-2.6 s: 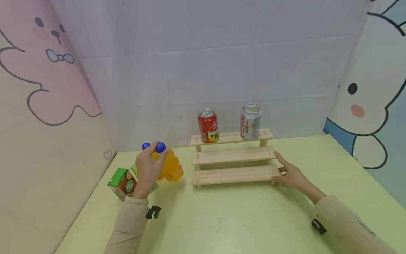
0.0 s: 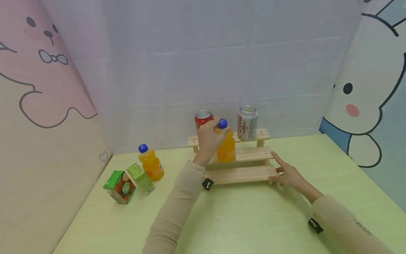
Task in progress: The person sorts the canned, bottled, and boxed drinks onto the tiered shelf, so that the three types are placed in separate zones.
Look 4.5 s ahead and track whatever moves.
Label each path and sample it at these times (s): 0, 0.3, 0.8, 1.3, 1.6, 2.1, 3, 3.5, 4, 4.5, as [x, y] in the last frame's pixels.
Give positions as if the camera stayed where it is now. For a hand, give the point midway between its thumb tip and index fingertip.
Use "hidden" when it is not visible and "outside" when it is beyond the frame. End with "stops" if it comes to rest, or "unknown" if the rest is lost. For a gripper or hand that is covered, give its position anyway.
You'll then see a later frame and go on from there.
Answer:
left hand: [226, 123] [230, 122] [234, 123] [232, 120] [229, 122] [221, 128] [204, 146] [193, 151] [183, 153] [171, 151]

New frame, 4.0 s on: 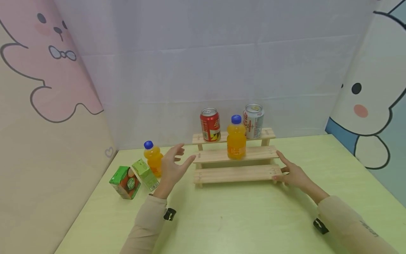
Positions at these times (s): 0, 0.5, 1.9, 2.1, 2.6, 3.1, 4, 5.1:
orange juice bottle with blue cap: [155, 159] [155, 159] [155, 159] [155, 159] [157, 160] [158, 160] [160, 158] [166, 151]
left hand: [188, 151] [176, 149] [151, 145] [151, 145] [148, 146] [149, 146] [153, 144] [160, 138]

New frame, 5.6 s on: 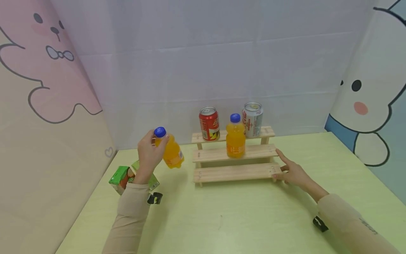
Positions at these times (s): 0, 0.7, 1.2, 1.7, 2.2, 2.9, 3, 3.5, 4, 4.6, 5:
orange juice bottle with blue cap: [171, 150] [179, 148] [188, 144] [197, 143] [203, 142] [210, 142] stops
left hand: [164, 134] [173, 132] [183, 129] [193, 128] [201, 127] [209, 128] [210, 127] [210, 127] [200, 138] [186, 153] [176, 160]

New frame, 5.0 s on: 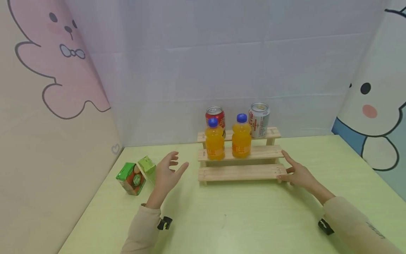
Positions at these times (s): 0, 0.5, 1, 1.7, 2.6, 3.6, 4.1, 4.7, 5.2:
light green drink carton: [149, 169] [149, 169] [149, 169] [153, 171] [156, 171] [164, 167] [169, 168] [177, 166] [186, 167]
left hand: [182, 158] [165, 162] [149, 164] [148, 163] [149, 165] [155, 162] [160, 164] [167, 163] [178, 164]

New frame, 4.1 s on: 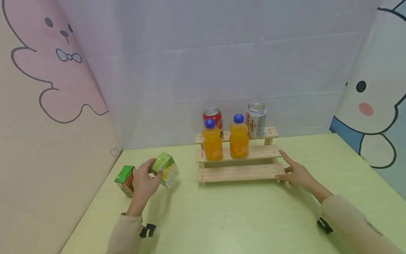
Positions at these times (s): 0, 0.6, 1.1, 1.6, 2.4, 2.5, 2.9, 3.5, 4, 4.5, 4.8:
light green drink carton: [166, 169] [174, 168] [182, 168] [193, 168] [211, 168] [213, 167] [220, 166] [229, 165] [237, 163] [241, 162] [244, 162]
left hand: [158, 166] [165, 165] [175, 166] [186, 166] [204, 166] [206, 165] [214, 163] [223, 162] [231, 161] [236, 159] [238, 159]

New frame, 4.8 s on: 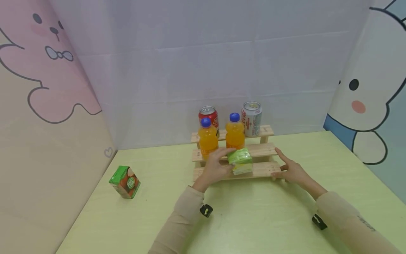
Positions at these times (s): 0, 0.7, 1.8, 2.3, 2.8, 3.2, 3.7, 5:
left hand: [234, 158] [240, 155] [231, 158] [221, 163] [211, 167] [200, 169] [182, 170] [126, 174]

